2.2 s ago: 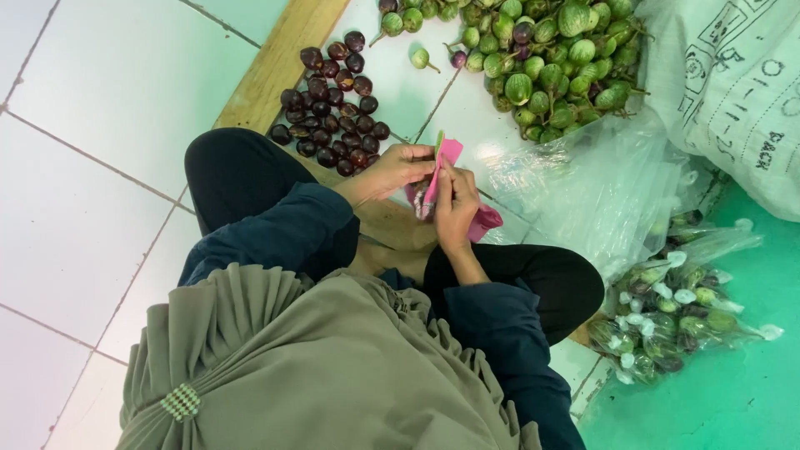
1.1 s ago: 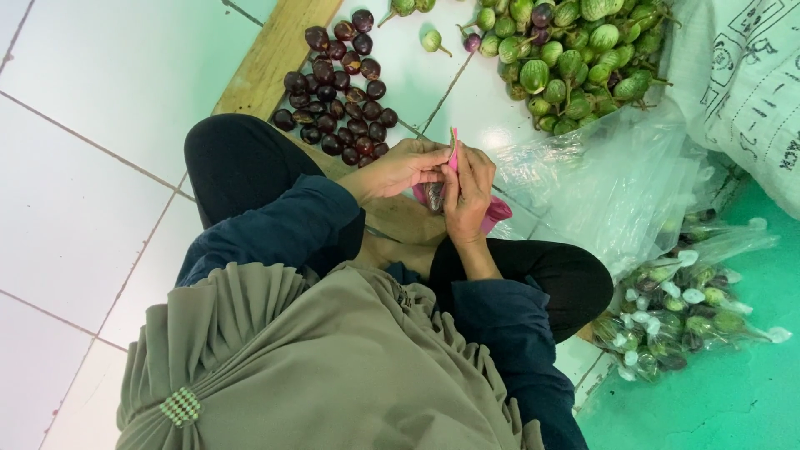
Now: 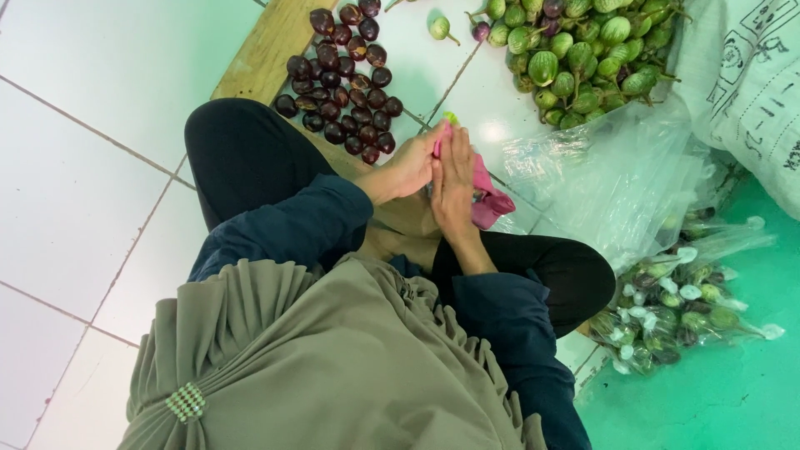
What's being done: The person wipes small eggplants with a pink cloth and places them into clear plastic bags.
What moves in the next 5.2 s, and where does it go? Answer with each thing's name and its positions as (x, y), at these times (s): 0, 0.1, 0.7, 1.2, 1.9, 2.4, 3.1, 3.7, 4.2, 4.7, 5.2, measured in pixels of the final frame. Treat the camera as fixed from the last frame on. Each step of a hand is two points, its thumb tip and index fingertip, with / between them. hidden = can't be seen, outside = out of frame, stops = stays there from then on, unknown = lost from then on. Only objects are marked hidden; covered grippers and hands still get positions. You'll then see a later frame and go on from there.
left hand: (448, 115)/(464, 124) (446, 112)/(465, 125) (443, 105)/(466, 122) (446, 102)/(458, 115) (443, 110)/(449, 115) (440, 104)/(441, 114) (444, 105)/(451, 117) (442, 102)/(458, 121) (427, 119)/(456, 137) (425, 109)/(461, 120) (426, 102)/(464, 112)
right hand: (435, 160)/(446, 130) (439, 160)/(450, 127) (440, 159)/(458, 124) (424, 172)/(460, 134) (428, 170)/(455, 128) (414, 180)/(447, 139) (427, 168)/(452, 129) (445, 157)/(450, 140) (432, 173)/(433, 145) (414, 187)/(434, 152) (412, 190)/(435, 145)

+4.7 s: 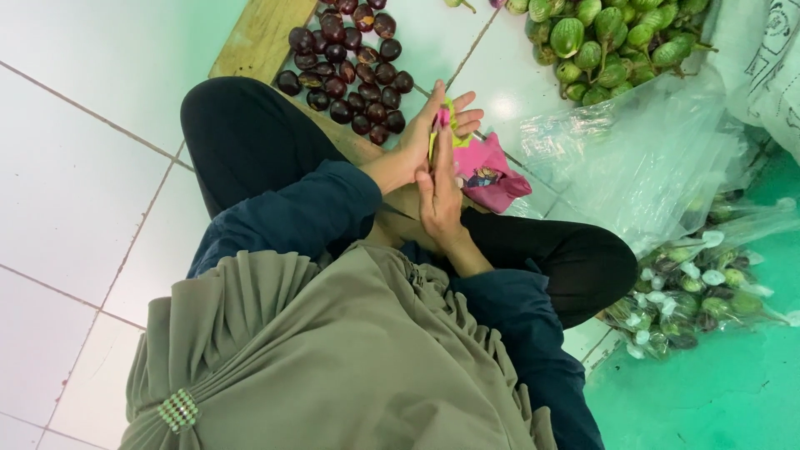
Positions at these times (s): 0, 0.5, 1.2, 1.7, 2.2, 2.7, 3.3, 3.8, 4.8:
pink cloth with yellow-green trim: (481, 166) (483, 164) (482, 164) (486, 163) (487, 169) (491, 166) (509, 185) (496, 162) (512, 179)
left hand: (437, 85)/(475, 96) (438, 77)/(478, 87) (442, 79)/(484, 90) (440, 78)/(474, 89) (428, 77)/(461, 86) (433, 83)/(462, 93) (473, 125)/(480, 117) (449, 97)/(477, 112) (457, 94)/(480, 101)
right hand: (424, 171)/(446, 132) (423, 175)/(447, 124) (414, 178)/(434, 136) (432, 160)/(431, 139) (424, 172)/(426, 146) (432, 154)/(435, 127) (477, 130)/(490, 109) (450, 145)/(453, 112) (449, 152)/(460, 128)

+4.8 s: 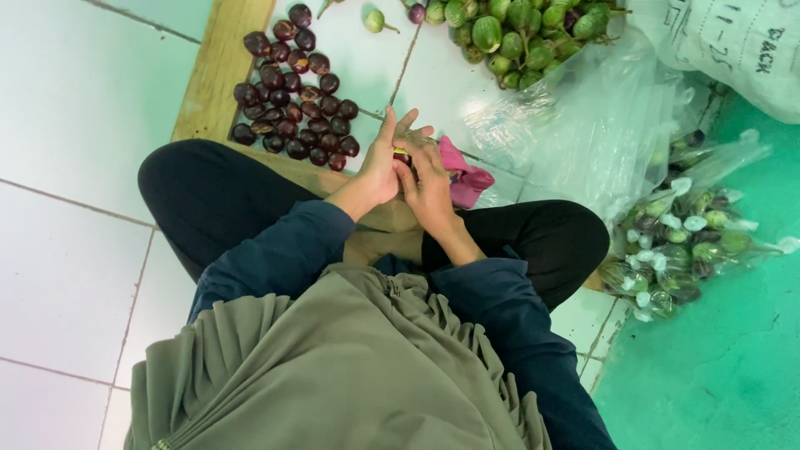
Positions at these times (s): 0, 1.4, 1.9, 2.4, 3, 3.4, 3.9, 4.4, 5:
pink cloth with yellow-green trim: (459, 174) (459, 171) (456, 174) (423, 174) (428, 171) (426, 174) (436, 167) (425, 166) (421, 168)
clear plastic bag: hidden (663, 110) (476, 135) (415, 142) (412, 140) (426, 126) (428, 117) (384, 111) (335, 104)
small dark purple eggplant: (401, 159) (415, 172) (421, 158) (429, 154) (439, 150) (449, 146) hidden hidden (397, 66)
left hand: (387, 110)/(416, 112) (497, 83)/(491, 80) (405, 142)/(399, 140) (399, 127)/(392, 124) (399, 129)/(412, 129) (407, 139)/(428, 110) (427, 118)/(447, 84) unknown
right hand: (392, 163)/(395, 140) (411, 181)/(404, 166) (412, 161)/(415, 143) (440, 141)/(439, 139) (449, 138)/(450, 134) (447, 151)/(464, 123) (465, 140)/(481, 120) (443, 143)/(451, 119) (434, 167)/(443, 131)

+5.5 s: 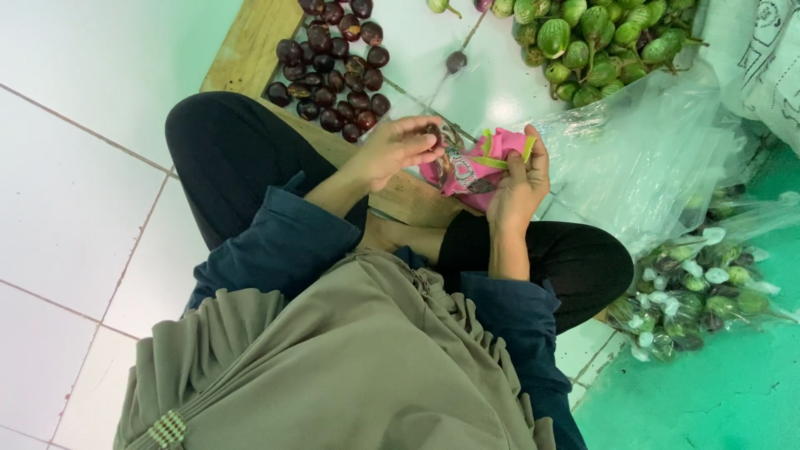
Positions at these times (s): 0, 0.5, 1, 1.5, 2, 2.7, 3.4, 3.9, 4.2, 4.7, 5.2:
pink cloth with yellow-green trim: (475, 166) (483, 169) (479, 170) (479, 173) (481, 172) (486, 170) (469, 169) (479, 173) (481, 173) (489, 177) (480, 174)
small dark purple eggplant: (431, 135) hidden hidden hidden hidden hidden (452, 151) hidden hidden hidden hidden
left hand: (436, 138)/(444, 119) (452, 149)/(464, 141) (445, 146)/(456, 136) (443, 146)/(453, 127) (447, 145)/(455, 126) (450, 143)/(456, 128) (456, 143)/(462, 131) (446, 145)/(453, 138) (447, 143)/(453, 126) (448, 142)/(454, 123) (447, 143)/(454, 120)
right hand: (510, 154)/(529, 129) (443, 155)/(438, 127) (447, 157)/(444, 126) (445, 162)/(445, 129) (449, 160)/(459, 127) (459, 166)/(479, 129) (486, 163)/(531, 128) (446, 171)/(451, 136) (454, 171)/(466, 133) (460, 166)/(477, 127) (451, 170)/(465, 133)

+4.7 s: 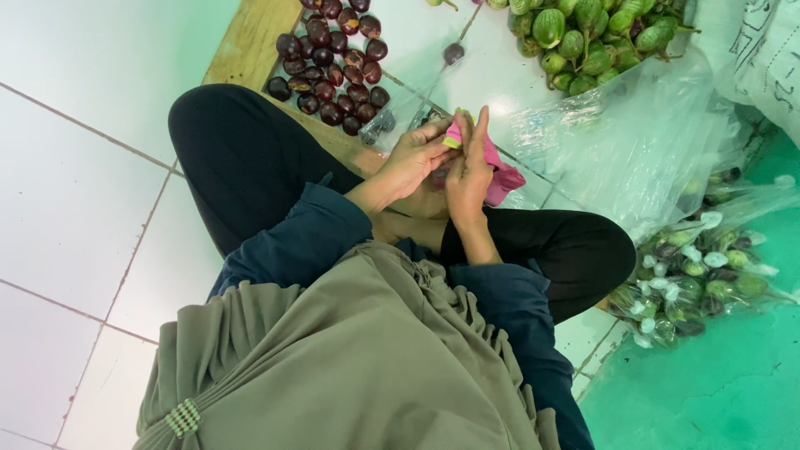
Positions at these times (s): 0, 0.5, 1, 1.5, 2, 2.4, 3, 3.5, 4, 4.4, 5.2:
left hand: (449, 130)/(455, 112) (449, 131)/(455, 108) (450, 144)/(446, 103) (447, 135)/(449, 105) (459, 135)/(460, 109) (450, 128)/(455, 119) (446, 124)/(450, 117) (457, 129)/(458, 118) (457, 136)/(461, 122) (456, 140)/(462, 128) (453, 147)/(456, 122)
right hand: (462, 153)/(479, 113) (454, 158)/(467, 119) (464, 155)/(487, 114) (457, 154)/(474, 111) (475, 150)/(502, 104) (461, 153)/(474, 110) (461, 154)/(470, 114) (470, 155)/(487, 113) (466, 156)/(480, 113) (464, 160)/(476, 116) (462, 141)/(459, 124)

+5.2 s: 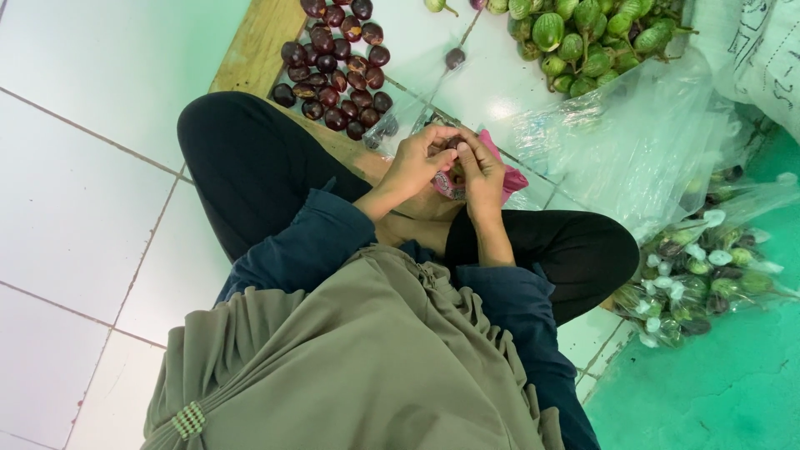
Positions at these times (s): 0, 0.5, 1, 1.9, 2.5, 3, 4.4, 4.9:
pink cloth with yellow-green trim: (495, 169) (459, 164) (467, 171) (465, 165) (472, 163) (466, 150) (525, 183) (488, 155)
clear plastic bag: (411, 99) (414, 100) (455, 116) (463, 138) (442, 73) (391, 118) stops
small dark purple eggplant: (452, 149) (461, 145) (464, 153) (479, 124) hidden hidden (433, 85) hidden
left hand: (453, 150)/(456, 126) (367, 142)/(375, 116) (443, 110)/(456, 84) (486, 101)/(496, 94) (459, 26)/(463, 39) (306, 24)/(335, 0) (570, 73)/(588, 54) (588, 82)/(580, 40)
right hand: (462, 144)/(459, 128) (468, 141)/(469, 127) (459, 160)/(475, 137) (490, 132)/(493, 120) (449, 165)/(459, 148) (487, 132)/(486, 130) (493, 138)/(492, 136) (511, 128)/(504, 130)

